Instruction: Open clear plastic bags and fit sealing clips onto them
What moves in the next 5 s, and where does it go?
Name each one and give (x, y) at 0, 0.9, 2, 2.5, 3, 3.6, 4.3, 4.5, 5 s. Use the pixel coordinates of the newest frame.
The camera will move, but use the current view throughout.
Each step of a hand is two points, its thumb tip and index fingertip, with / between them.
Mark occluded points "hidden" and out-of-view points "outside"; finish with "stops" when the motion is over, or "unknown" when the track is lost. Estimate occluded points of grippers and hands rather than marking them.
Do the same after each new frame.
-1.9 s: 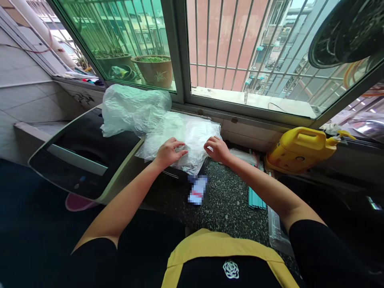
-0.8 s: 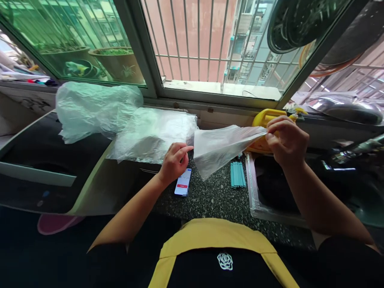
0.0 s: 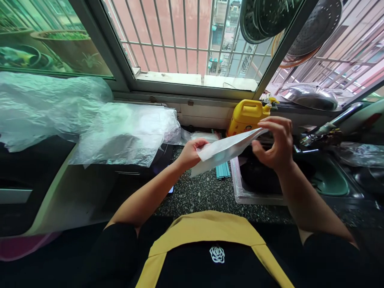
small clear plastic bag: (223, 150) (221, 160) (215, 154) (207, 155) (206, 160) (205, 167) (215, 163) (210, 162) (207, 157)
left hand: (215, 152)/(209, 153) (192, 174)/(190, 173) (191, 164)/(189, 167) (208, 158)/(207, 163) (204, 155)/(205, 162) (199, 153)/(200, 158) (194, 170)/(192, 173) (195, 166)/(194, 170) (204, 156)/(203, 158)
right hand: (249, 141)/(252, 131) (232, 133)/(233, 137) (231, 137)/(234, 139) (215, 159)/(214, 162) (210, 161)/(209, 164) (212, 156)/(211, 160) (228, 147)/(228, 151) (227, 149)/(225, 153) (215, 158)/(211, 160)

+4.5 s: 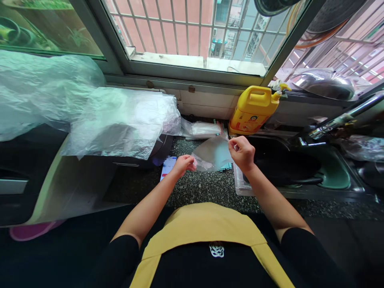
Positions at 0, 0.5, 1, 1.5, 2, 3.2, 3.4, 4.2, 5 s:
small clear plastic bag: (212, 154) (209, 149) (209, 144) (209, 146) (209, 146) (194, 140) (195, 141) (195, 140) (190, 142)
left hand: (196, 158)/(194, 161) (205, 148)/(205, 150) (207, 143)/(205, 146) (211, 143)/(206, 147) (206, 140)/(204, 143) (186, 134)/(184, 136) (186, 132)/(184, 133) (183, 127)/(181, 129) (181, 126)/(180, 128)
right hand: (230, 141)/(229, 145) (218, 150)/(213, 152) (213, 152)/(208, 152) (212, 152)/(206, 150) (211, 154)/(212, 148) (186, 168)/(181, 161) (199, 156)/(197, 148) (212, 151)/(215, 152) (204, 150)/(203, 150)

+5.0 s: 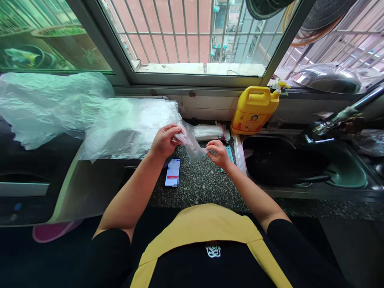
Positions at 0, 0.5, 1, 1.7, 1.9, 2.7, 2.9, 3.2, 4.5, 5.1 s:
small clear plastic bag: (191, 143) (193, 145) (199, 167) (215, 143) (220, 140) (227, 144) (224, 143) (222, 144) (215, 142) (209, 143)
left hand: (181, 129)/(180, 130) (188, 136)/(186, 140) (198, 165)/(194, 168) (181, 142)/(203, 144) (209, 156)/(214, 150) (210, 129)/(206, 132) (207, 126)/(206, 135) (205, 126)/(204, 135) (215, 119)/(211, 124) (209, 121)/(205, 126)
right hand: (206, 151)/(205, 151) (214, 163)/(212, 160) (212, 142)/(204, 141) (234, 115)/(235, 121) (241, 111)/(242, 117) (242, 124)/(245, 128) (242, 128)/(245, 133) (242, 130)/(244, 134) (233, 159)/(233, 155) (233, 148)/(230, 142)

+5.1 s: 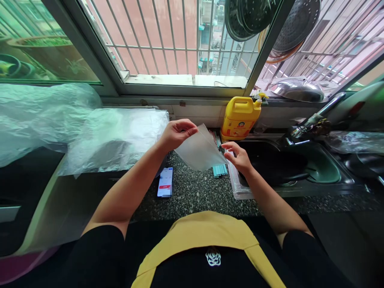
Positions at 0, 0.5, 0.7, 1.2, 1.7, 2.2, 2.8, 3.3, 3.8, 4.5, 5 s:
small clear plastic bag: (200, 150) (199, 154) (198, 156) (194, 150) (192, 148) (191, 148) (200, 149) (214, 158) (210, 151) (203, 143) (206, 142)
left hand: (199, 130)/(196, 134) (200, 134)/(197, 132) (204, 131)/(202, 130) (192, 126)/(190, 128) (188, 123)/(185, 125) (190, 125)/(187, 128) (173, 132)/(173, 135) (208, 150)/(205, 145) (202, 138)/(203, 141) (197, 130)/(197, 134) (201, 128)/(201, 130)
right hand: (223, 153)/(220, 148) (206, 142)/(207, 145) (206, 143)/(207, 145) (222, 153)/(222, 153) (220, 152)/(222, 154) (214, 147)/(212, 143) (225, 139)/(227, 142) (223, 140)/(224, 144) (224, 145)/(226, 146) (226, 147)/(225, 151) (211, 153)/(217, 145)

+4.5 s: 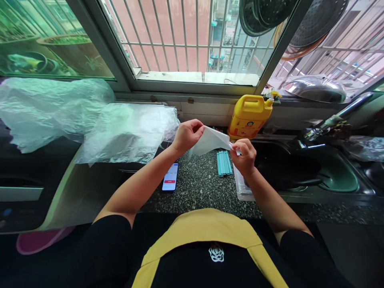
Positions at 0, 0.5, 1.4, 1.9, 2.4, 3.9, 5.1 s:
small clear plastic bag: (209, 141) (212, 140) (209, 138) (209, 136) (210, 137) (213, 158) (212, 161)
left hand: (204, 127)/(204, 132) (208, 125)/(208, 128) (203, 123)/(205, 122) (202, 120)/(205, 119) (200, 123)/(203, 120) (203, 141)/(200, 142) (205, 145)/(201, 145)
right hand: (232, 146)/(231, 150) (217, 151)/(223, 144) (217, 144)/(214, 145) (207, 150)/(207, 145) (213, 142)/(212, 144) (222, 149)/(225, 146) (221, 146)/(222, 141)

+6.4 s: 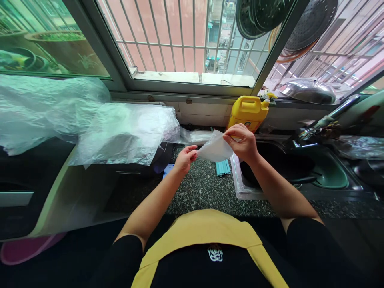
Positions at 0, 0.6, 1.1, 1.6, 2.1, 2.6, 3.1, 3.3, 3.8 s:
small clear plastic bag: (215, 148) (211, 153) (210, 150) (213, 149) (210, 151) (213, 151) (209, 148) (205, 146) (206, 145)
left hand: (197, 148)/(196, 146) (215, 134)/(211, 137) (209, 144)/(208, 140) (200, 151)/(200, 154) (209, 144)/(206, 150) (208, 148)/(205, 153) (210, 136)/(208, 140) (202, 135)/(201, 137) (207, 138)/(206, 126)
right hand: (223, 134)/(224, 140) (219, 139)/(221, 142) (218, 135)/(220, 140) (222, 131)/(223, 136) (217, 135)/(218, 137) (218, 131)/(219, 136) (216, 141)/(217, 132) (219, 142)/(221, 137) (219, 138)/(220, 141)

